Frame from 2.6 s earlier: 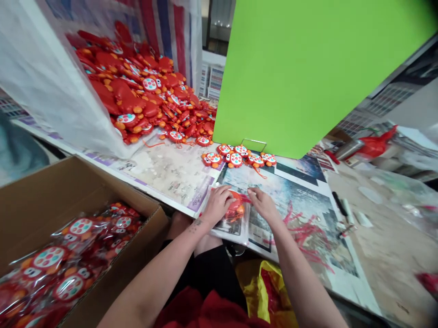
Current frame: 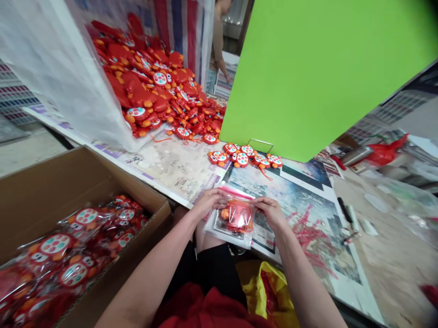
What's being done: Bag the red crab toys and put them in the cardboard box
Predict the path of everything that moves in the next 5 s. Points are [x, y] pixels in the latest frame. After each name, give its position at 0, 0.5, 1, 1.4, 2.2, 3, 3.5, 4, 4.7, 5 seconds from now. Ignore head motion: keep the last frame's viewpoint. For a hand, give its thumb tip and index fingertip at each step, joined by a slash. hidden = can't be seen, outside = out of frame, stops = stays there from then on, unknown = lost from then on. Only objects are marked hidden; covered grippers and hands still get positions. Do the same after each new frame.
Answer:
red crab toy: [237, 215] [244, 205] [48, 238] hidden hidden hidden hidden hidden hidden hidden
clear plastic bag: [236, 216] [241, 205] [54, 227] hidden hidden hidden hidden hidden hidden hidden
red crab toy: [274, 161] [274, 161] [274, 161] [274, 161] [267, 163] [271, 180] [242, 182] [245, 189] [241, 197] [240, 196]
red crab toy: [242, 159] [242, 159] [242, 159] [240, 159] [237, 176] stops
left hand: [226, 197]/[225, 197] [224, 193]/[225, 197] [224, 197]/[232, 204] [229, 208]/[234, 205] [230, 208]/[235, 204] [235, 203]/[236, 204] [238, 205]/[238, 205] [237, 202]/[237, 201] [240, 200]/[239, 200] [238, 208]/[237, 201]
right hand: [254, 203]/[252, 203] [263, 193]/[264, 185] [215, 180]/[211, 153] [245, 147]/[248, 144] [265, 164]/[268, 159] [273, 183]/[281, 174] [245, 181]/[251, 176] [247, 187]/[249, 180] [250, 199]/[247, 196] [249, 201]/[244, 194]

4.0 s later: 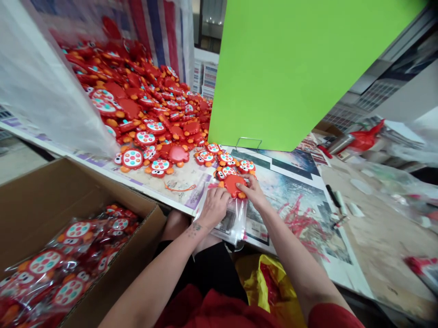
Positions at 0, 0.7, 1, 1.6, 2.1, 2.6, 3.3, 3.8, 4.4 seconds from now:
red crab toy: [234, 186] [231, 194] [230, 193] [230, 195] [230, 195] [231, 195] [232, 200] [228, 212] [228, 215]
left hand: [229, 199]/[229, 198] [232, 197]/[231, 197] [231, 205]/[229, 198] [231, 210]/[229, 201] [231, 211]/[228, 207] [230, 211]/[227, 207] [233, 203]/[229, 202] [221, 190]/[214, 178] [227, 197]/[225, 188]
right hand: [237, 184]/[239, 177] [242, 195]/[240, 193] [241, 198]/[236, 191] [243, 203]/[234, 201] [243, 201]/[237, 185] [242, 188]/[243, 182] [244, 197]/[243, 184] [250, 189]/[250, 179] [227, 190]/[223, 178]

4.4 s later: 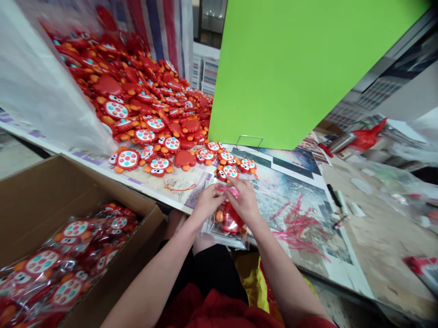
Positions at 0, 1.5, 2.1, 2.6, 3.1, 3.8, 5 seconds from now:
red crab toy: [229, 217] [228, 217] [229, 218] [227, 219] outside hidden hidden
clear plastic bag: [228, 219] [228, 216] [227, 221] [226, 221] [7, 203] hidden hidden
red crab toy: [229, 172] [229, 172] [229, 172] [229, 172] [229, 172] [257, 189] [231, 206]
left hand: [227, 197]/[225, 187] [223, 198]/[225, 197] [222, 198]/[224, 194] [218, 196]/[213, 203] [227, 206]/[227, 203] [229, 206]/[230, 206] [229, 201]/[229, 201]
right hand: [227, 190]/[224, 177] [294, 203]/[288, 196] [249, 203]/[247, 201] [247, 199]/[246, 193] [214, 175]/[209, 154] [252, 195]/[255, 184] [238, 188]/[234, 190]

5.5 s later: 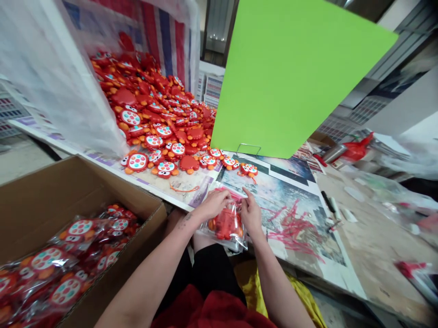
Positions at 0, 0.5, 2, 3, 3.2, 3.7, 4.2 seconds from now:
red crab toy: [227, 221] [227, 219] [225, 222] [228, 218] [228, 219] [235, 218] [165, 185]
clear plastic bag: [227, 220] [227, 219] [225, 224] [227, 220] [227, 220] [233, 220] [166, 185]
left hand: [231, 201]/[231, 203] [223, 198]/[221, 195] [222, 201]/[224, 200] [218, 202]/[218, 201] [219, 200]/[220, 202] [218, 202]/[219, 202] [149, 181]/[148, 167]
right hand: [243, 200]/[242, 188] [241, 196]/[240, 185] [229, 192]/[225, 185] [239, 204]/[237, 206] [243, 205]/[240, 204] [255, 208]/[251, 208] [254, 207]/[247, 203]

